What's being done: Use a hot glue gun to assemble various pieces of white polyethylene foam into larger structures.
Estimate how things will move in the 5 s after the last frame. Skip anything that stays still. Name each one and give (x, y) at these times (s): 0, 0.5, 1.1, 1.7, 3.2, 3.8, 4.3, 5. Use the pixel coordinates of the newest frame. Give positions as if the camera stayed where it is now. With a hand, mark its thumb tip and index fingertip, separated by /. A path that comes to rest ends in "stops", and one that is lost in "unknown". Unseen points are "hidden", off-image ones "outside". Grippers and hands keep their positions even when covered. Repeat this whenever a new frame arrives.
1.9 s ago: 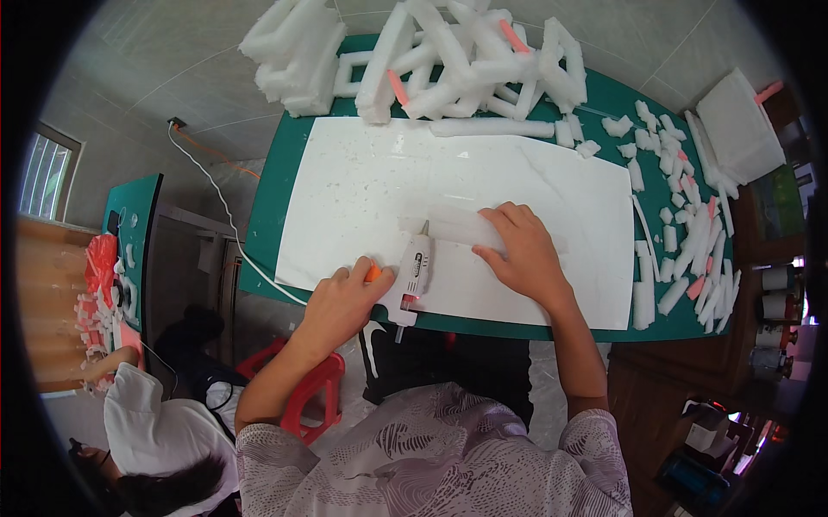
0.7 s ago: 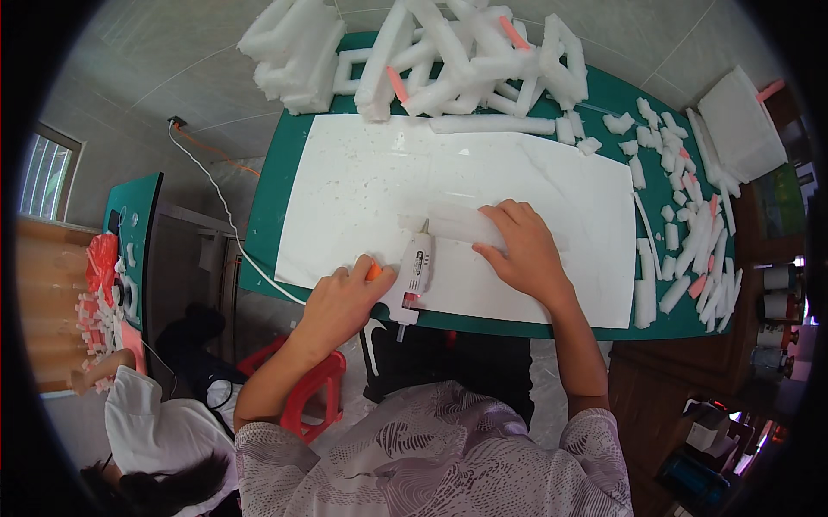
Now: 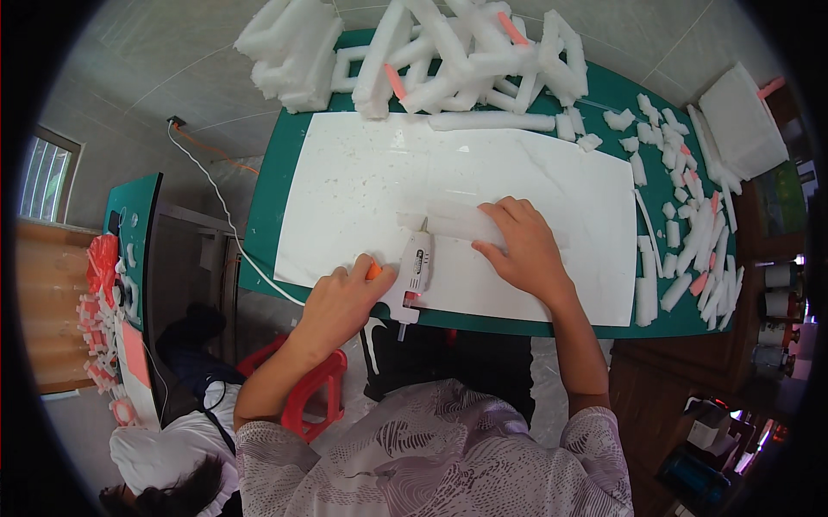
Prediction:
white hot glue gun: (410, 275) (408, 274) (399, 252) (407, 274) (406, 281) (387, 290) (340, 239) (373, 223)
long white foam strip: (466, 212) (463, 209) (475, 205) (477, 213) (476, 203) (481, 213) (502, 217) (499, 244)
long white foam strip: (466, 227) (464, 224) (474, 221) (473, 227) (473, 221) (477, 228) (495, 232) (495, 263)
small white foam offcut: (409, 220) (409, 220) (409, 220) (409, 220) (409, 220) (409, 220) (409, 220) (421, 263)
left hand: (359, 295)/(382, 269) (360, 291)/(385, 265) (343, 280)/(368, 250) (358, 286)/(380, 264) (360, 297)/(385, 272) (347, 308)/(368, 281) (324, 265)/(329, 235) (418, 274)/(425, 233)
right hand: (480, 243)/(483, 209) (480, 242)/(485, 208) (447, 228)/(460, 205) (474, 239)/(480, 206) (478, 225)/(483, 200) (488, 229)/(486, 208) (509, 236)/(506, 212) (508, 274)/(509, 235)

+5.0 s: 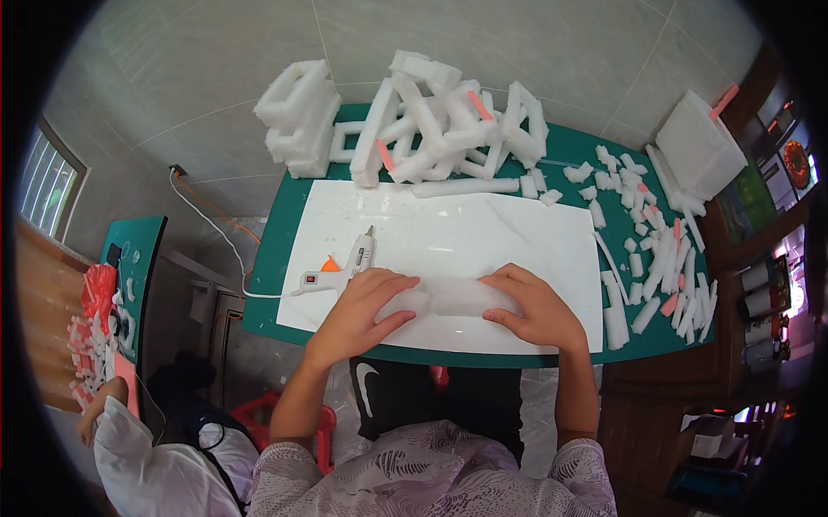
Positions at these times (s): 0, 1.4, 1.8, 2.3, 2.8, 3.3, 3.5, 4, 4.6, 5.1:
long white foam strip: (476, 290) (544, 296) (557, 329) (548, 330) (538, 355) (550, 347) (534, 353) (475, 345) (470, 331) (540, 298)
long white foam strip: (474, 306) (540, 307) (552, 339) (560, 344) (553, 371) (559, 350) (539, 355) (491, 354) (491, 342) (489, 332)
small white foam offcut: (411, 300) (343, 285) (394, 288) (454, 193) (579, 158) (569, 198) stops
left hand: (408, 317)/(413, 282) (353, 287)/(347, 279) (384, 296)/(378, 286) (474, 195)/(480, 186) (583, 142)/(592, 135) (503, 297)/(513, 274) (517, 354)/(523, 314) (469, 336)/(466, 311) (474, 343)/(467, 312) (467, 327)/(458, 292)
right hand: (485, 314)/(484, 282) (545, 325)/(555, 292) (554, 352)/(562, 321) (546, 356)/(555, 322) (541, 382)/(549, 349) (559, 346)/(540, 326) (548, 348)/(521, 333) (493, 358)/(473, 350) (489, 372)/(487, 352) (543, 342)/(551, 324)

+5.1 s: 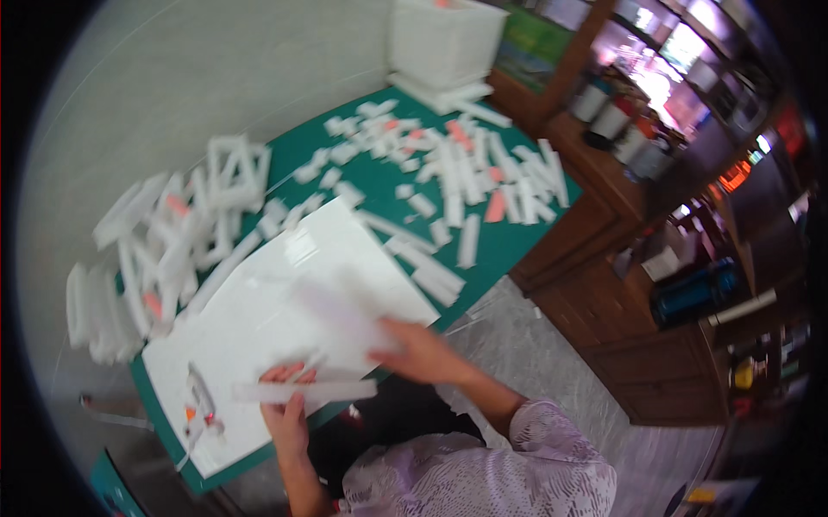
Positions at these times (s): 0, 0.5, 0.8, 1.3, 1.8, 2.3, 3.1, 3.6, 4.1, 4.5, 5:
long white foam strip: (343, 317) (366, 306) (337, 317) (322, 298) stops
long white foam strip: (305, 390) (284, 384) (279, 375) (278, 377) (289, 374) stops
short white foam stick: hidden hidden hidden hidden (516, 201) (516, 201) (504, 176) (500, 174) (537, 151) (535, 203) (479, 286)
flat pink foam strip: (494, 206) (494, 206) (494, 206) (494, 206) (494, 206) (494, 206) (494, 206) (494, 206) (500, 208) (502, 228) (502, 228)
small pink foam piece: (495, 174) (495, 174) (495, 174) (495, 174) (495, 174) (495, 174) hidden hidden (527, 174) (489, 241) (489, 241)
left hand: (300, 390)/(277, 363) (280, 377)/(261, 357) (273, 371)/(248, 359) (284, 408)/(289, 380) (295, 389)/(293, 357) (300, 389)/(294, 360) (304, 394)/(295, 366) (289, 396)/(280, 372) (270, 405)/(262, 388) (346, 398)/(346, 384) (351, 402)/(352, 388)
right hand: (371, 355)/(371, 330) (394, 337)/(385, 305) (369, 344)/(362, 314) (346, 317)/(342, 285) (344, 314)/(339, 277) (508, 207)/(512, 195) (497, 184)/(498, 163) (496, 181)/(501, 160) (544, 146)/(533, 134) (556, 199)/(534, 175) (501, 254)/(504, 243)

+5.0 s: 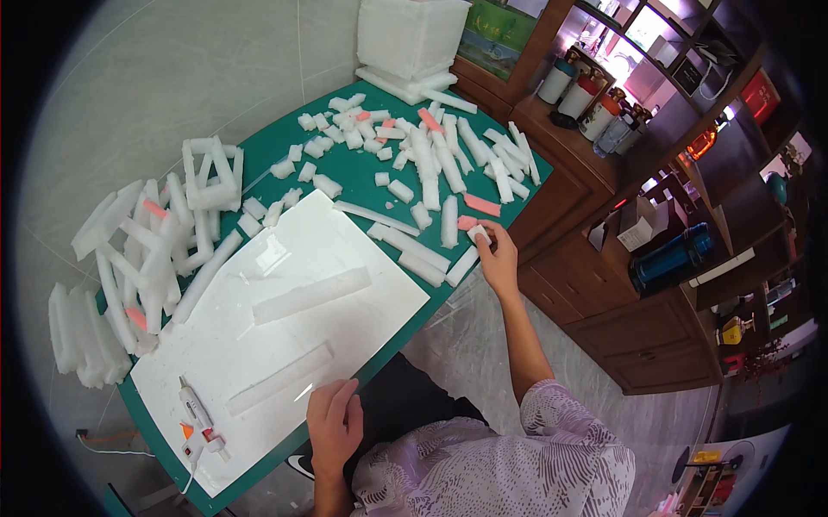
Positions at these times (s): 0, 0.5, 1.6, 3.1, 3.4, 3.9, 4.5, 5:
small white foam chunk: (479, 234) (495, 229) (403, 374) (464, 189) hidden hidden hidden hidden
small white foam block: hidden hidden hidden hidden hidden (399, 96) (410, 98) (474, 90)
left hand: (352, 397)/(352, 382) (355, 400)/(355, 384) (405, 393)/(383, 374) (319, 398)/(311, 384) (307, 402)/(302, 395) stops
right hand: (480, 234)/(482, 224) (500, 227)/(500, 213) (406, 371)/(389, 350) (473, 184)/(471, 159) (407, 139)/(402, 119) (388, 104)/(390, 92) (398, 104)/(399, 95) (464, 80)/(463, 77)

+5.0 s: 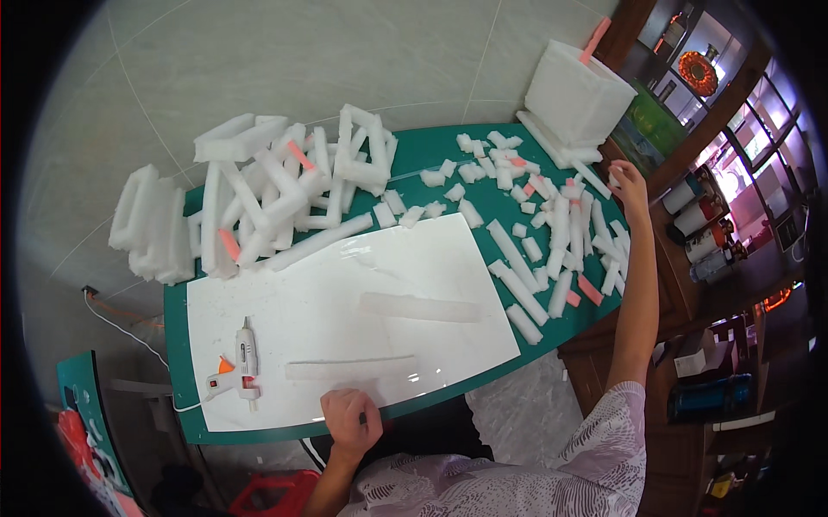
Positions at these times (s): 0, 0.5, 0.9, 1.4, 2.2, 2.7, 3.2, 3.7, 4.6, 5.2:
small white foam block: (615, 177) (625, 155) (549, 190) (488, 411) (482, 370) (539, 243) hidden hidden hidden hidden
left hand: (362, 397)/(363, 392) (359, 397)/(359, 393) (356, 400)/(358, 395) (467, 424)/(473, 406) (437, 386)/(435, 365) (335, 399)/(334, 392) (325, 403)/(324, 397) (328, 404)/(330, 397) (330, 408)/(331, 399) (337, 408)/(336, 401)
right hand: (610, 164)/(609, 161) (606, 166)/(605, 153) (559, 194)/(551, 182) (501, 415)/(482, 400) (478, 375)/(483, 358) (539, 251)/(532, 227) (496, 186)/(500, 166) (515, 182)/(509, 163) (528, 167)/(533, 159) (462, 177)/(457, 158)

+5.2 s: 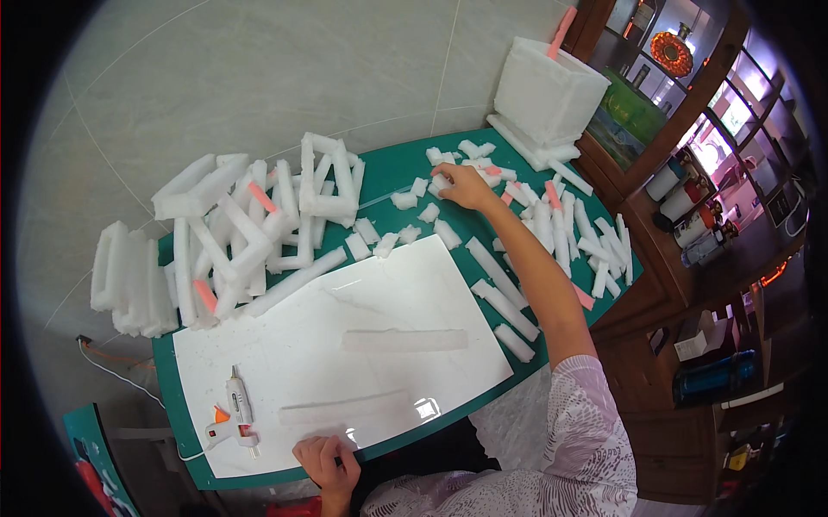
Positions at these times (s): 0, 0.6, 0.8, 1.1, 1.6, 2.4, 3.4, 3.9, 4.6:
squarish white foam chunk: (441, 182) (435, 185) (436, 180) (446, 187) (421, 327) (398, 380) (398, 382) (398, 383) (436, 369)
left hand: (337, 444)/(334, 438) (336, 443)/(334, 437) (336, 444)/(335, 438) (337, 441)/(335, 436) (374, 409)/(362, 382) (387, 389)/(381, 353) (386, 399)/(381, 371) (388, 399)/(385, 367) (363, 368)/(368, 354)
right hand: (438, 193)/(431, 173) (432, 192)/(428, 172) (436, 191)/(434, 170) (446, 192)/(441, 176) (433, 337)/(413, 304) (419, 384)/(398, 360) (420, 382)/(411, 363) (426, 376)/(410, 368) (457, 363)/(434, 353)

